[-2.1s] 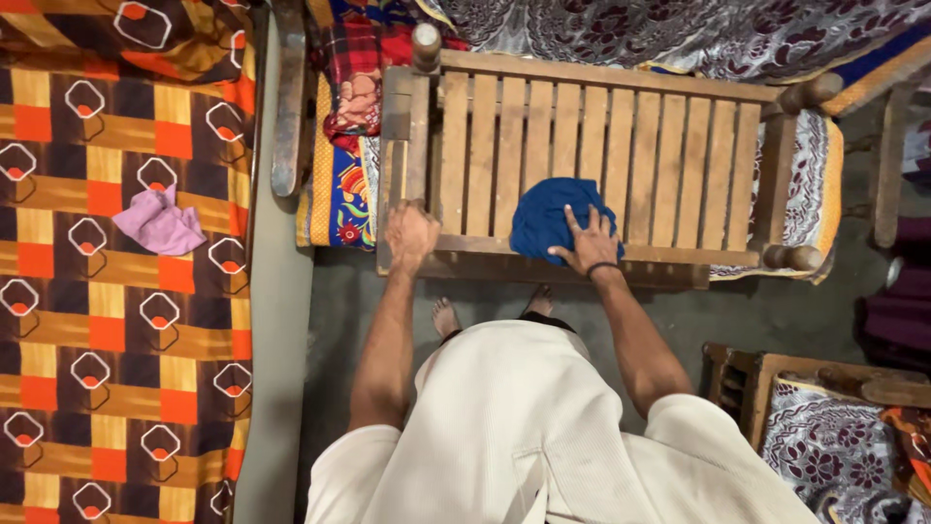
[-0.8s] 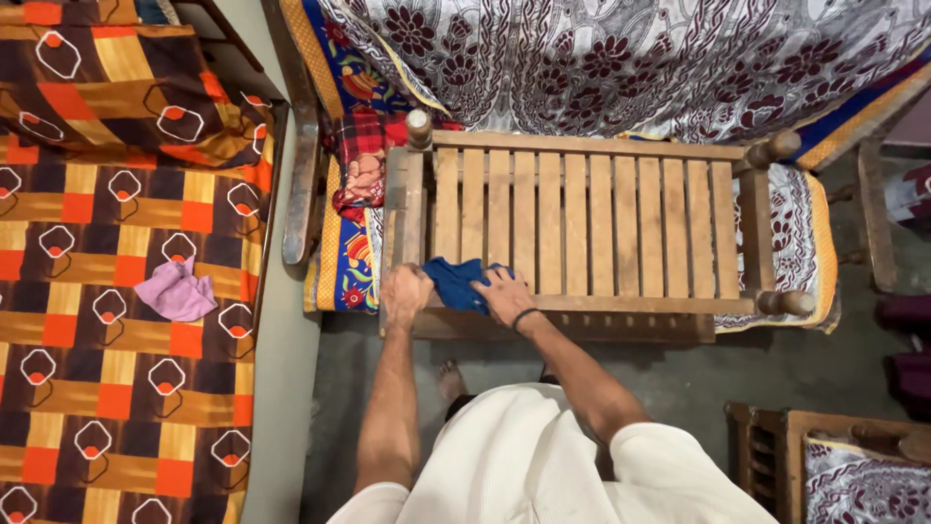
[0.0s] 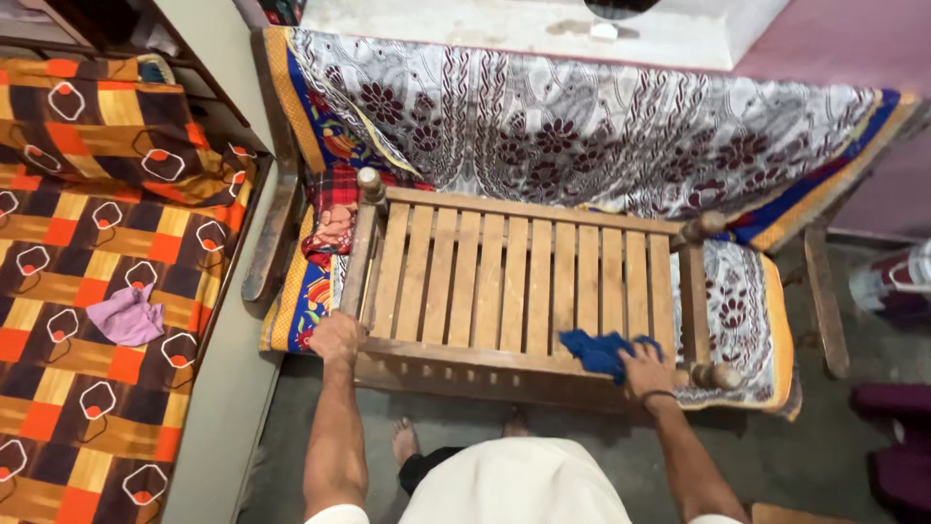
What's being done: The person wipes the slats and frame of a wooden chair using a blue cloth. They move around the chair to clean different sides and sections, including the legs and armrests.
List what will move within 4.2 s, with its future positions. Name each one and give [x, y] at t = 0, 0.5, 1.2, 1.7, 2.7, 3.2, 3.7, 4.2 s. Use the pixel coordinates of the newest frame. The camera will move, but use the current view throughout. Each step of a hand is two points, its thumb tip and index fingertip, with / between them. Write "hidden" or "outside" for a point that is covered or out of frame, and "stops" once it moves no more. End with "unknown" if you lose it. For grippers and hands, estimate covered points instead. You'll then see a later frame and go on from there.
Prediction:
blue cloth: [604, 352] [644, 361] [619, 369] [534, 361] [392, 332] [430, 336] [581, 335] [584, 335]
left hand: [351, 320]/[340, 323] [354, 328]/[341, 332] [358, 330]/[342, 333] [359, 335]/[349, 337] [365, 323]/[353, 324] [361, 321]/[350, 321] [357, 309]/[347, 310] [335, 292]/[336, 299]
right hand: [621, 381]/[618, 349] [660, 382]/[654, 350] [616, 386]/[615, 360] [523, 377]/[522, 357] [378, 359]/[376, 342] [450, 368]/[436, 340] [595, 364]/[587, 330] [589, 359]/[580, 334]

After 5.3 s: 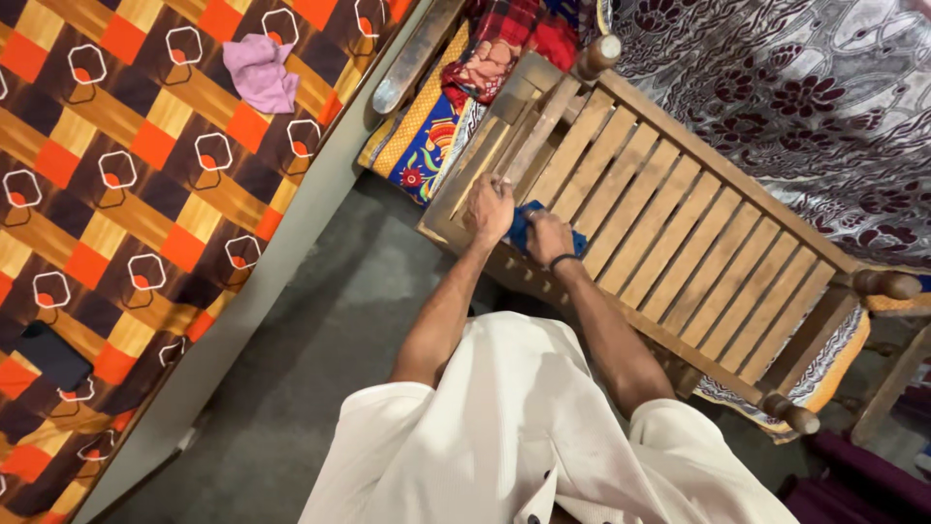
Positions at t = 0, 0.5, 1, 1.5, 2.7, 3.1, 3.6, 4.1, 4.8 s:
blue cloth: [541, 231] [528, 168] [516, 184] [582, 76] [581, 78] [577, 80] [518, 170] [521, 171] [571, 92]
left hand: [506, 180]/[498, 175] [511, 176]/[499, 174] [508, 173]/[493, 169] [512, 176]/[498, 170] [518, 178]/[507, 174] [513, 179]/[508, 178] [521, 178]/[502, 168] stops
right hand: [532, 230]/[525, 216] [523, 201]/[513, 186] [539, 206]/[517, 194] [598, 113]/[575, 78] [602, 118]/[582, 82] [584, 138]/[569, 92] [543, 225]/[527, 204] [547, 224]/[529, 203] [596, 128]/[575, 94]

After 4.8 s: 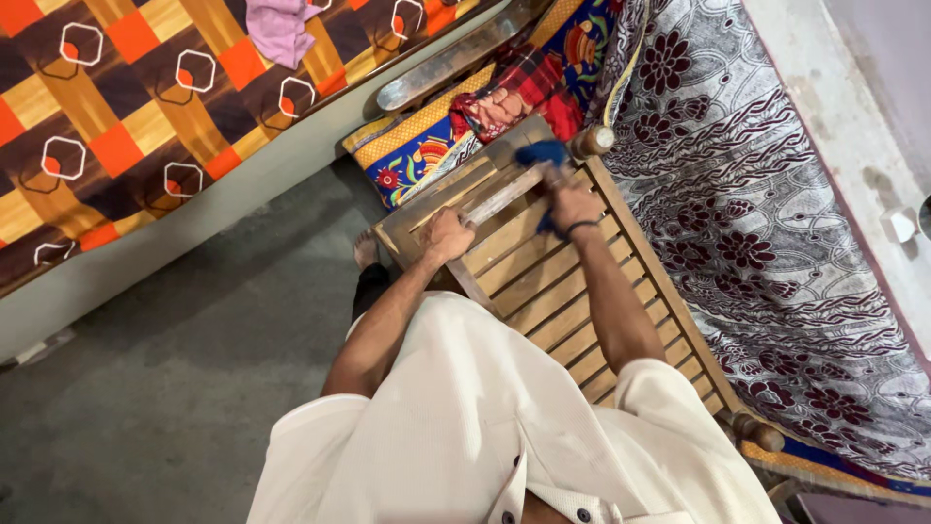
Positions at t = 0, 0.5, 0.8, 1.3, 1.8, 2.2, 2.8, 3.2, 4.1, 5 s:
blue cloth: [543, 163] [531, 171] [481, 220] [479, 218] [528, 172] [556, 161] [588, 209] [552, 244] [581, 275] [611, 258]
left hand: [473, 225]/[465, 220] [477, 221]/[464, 219] [477, 226]/[463, 205] [476, 227]/[461, 208] [477, 229]/[468, 218] [473, 232]/[468, 227] [471, 228]/[467, 223] [475, 227]/[466, 220] [567, 233]/[557, 227] [541, 248]/[528, 228]
right hand: [554, 203]/[545, 167] [530, 222]/[523, 180] [486, 274]/[469, 238] [482, 278]/[469, 248] [541, 213]/[528, 176] [559, 202]/[558, 158] [574, 248]/[594, 222] [525, 293]/[531, 266] [618, 296]/[627, 287] [651, 260]/[641, 246]

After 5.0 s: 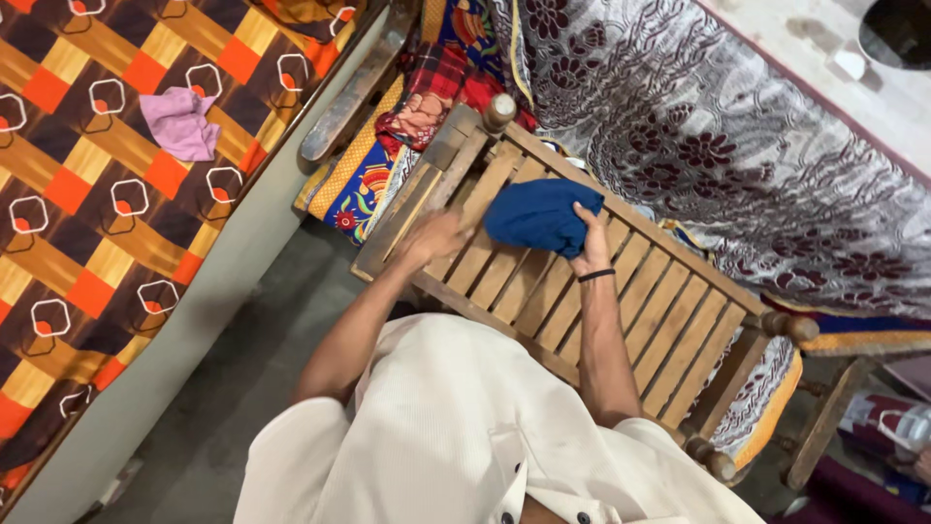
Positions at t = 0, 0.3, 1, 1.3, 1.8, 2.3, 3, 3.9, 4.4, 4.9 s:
blue cloth: [541, 215] [542, 140] [499, 147] [508, 147] [499, 189] [482, 237] [457, 140] [457, 137] [493, 182] [511, 216]
left hand: [470, 233]/[455, 220] [413, 244]/[404, 235] [409, 244]/[407, 240] [409, 246]/[407, 241] [410, 243]/[404, 237] [409, 242]/[403, 238] [408, 239]/[407, 236] [413, 243]/[411, 238] stops
right hand: [576, 202]/[565, 192] [535, 142]/[552, 120] [489, 153]/[510, 120] [505, 162]/[504, 138] [496, 257]/[487, 225] [475, 252]/[478, 235] [451, 165]/[450, 118] [461, 168]/[462, 120] [507, 232]/[510, 191] [533, 195]/[557, 194]

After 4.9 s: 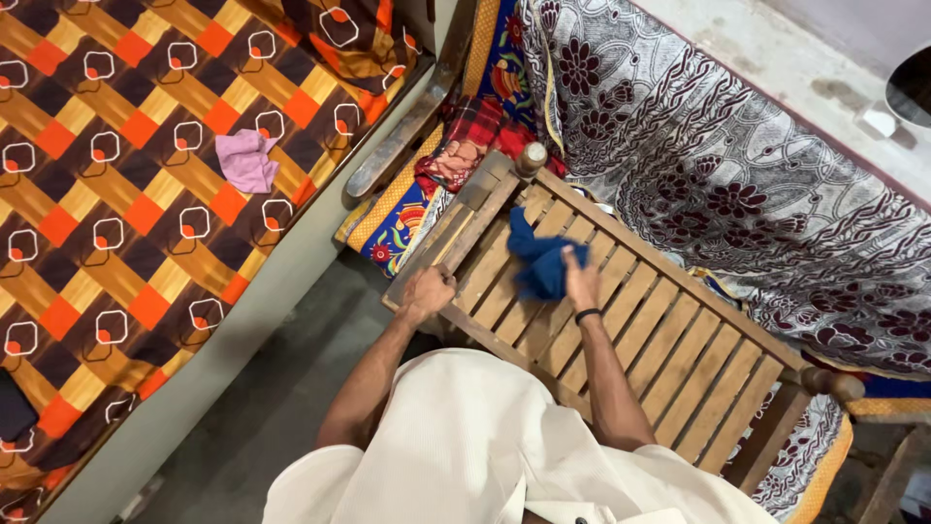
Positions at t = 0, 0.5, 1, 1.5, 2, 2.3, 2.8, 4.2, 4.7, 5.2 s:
blue cloth: [544, 261] [554, 181] [526, 195] [545, 193] [531, 236] [517, 291] [513, 182] [559, 272] [559, 263] [523, 151]
right hand: [567, 242]/[589, 242] [551, 172]/[573, 160] [523, 187]/[546, 170] [550, 194]/[548, 170] [536, 292]/[525, 268] [514, 280]/[515, 281] [527, 206]/[515, 175] [533, 294]/[548, 286] [574, 241]/[576, 241] [513, 179]/[526, 131]

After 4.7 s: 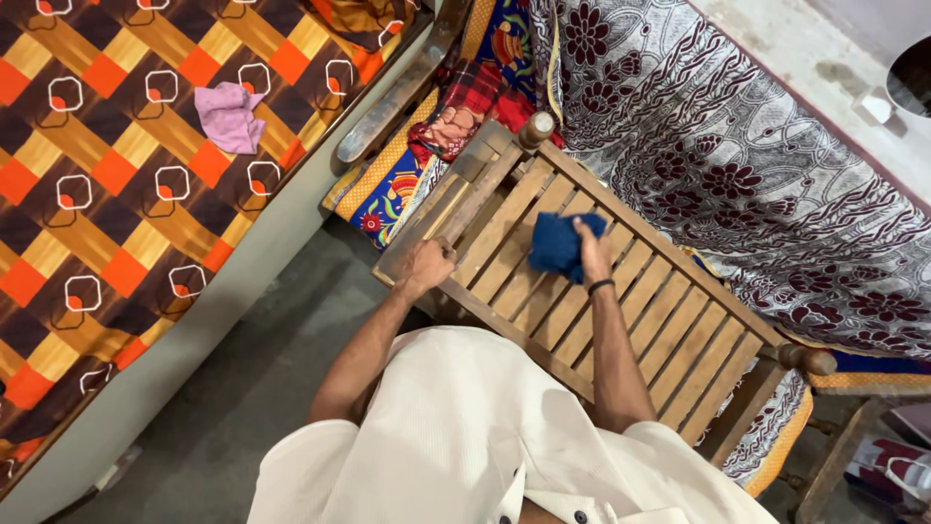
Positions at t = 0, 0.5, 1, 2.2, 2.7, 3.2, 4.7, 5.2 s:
blue cloth: [561, 243] [533, 124] [524, 146] [525, 152] [527, 255] [545, 217] [520, 182] [523, 174]
right hand: [579, 220]/[579, 221] [521, 153]/[537, 103] [519, 127]/[542, 118] [520, 206]/[513, 183] [521, 278]/[528, 257] [548, 210]/[549, 197] [515, 214]/[503, 171] [546, 195]/[519, 158]

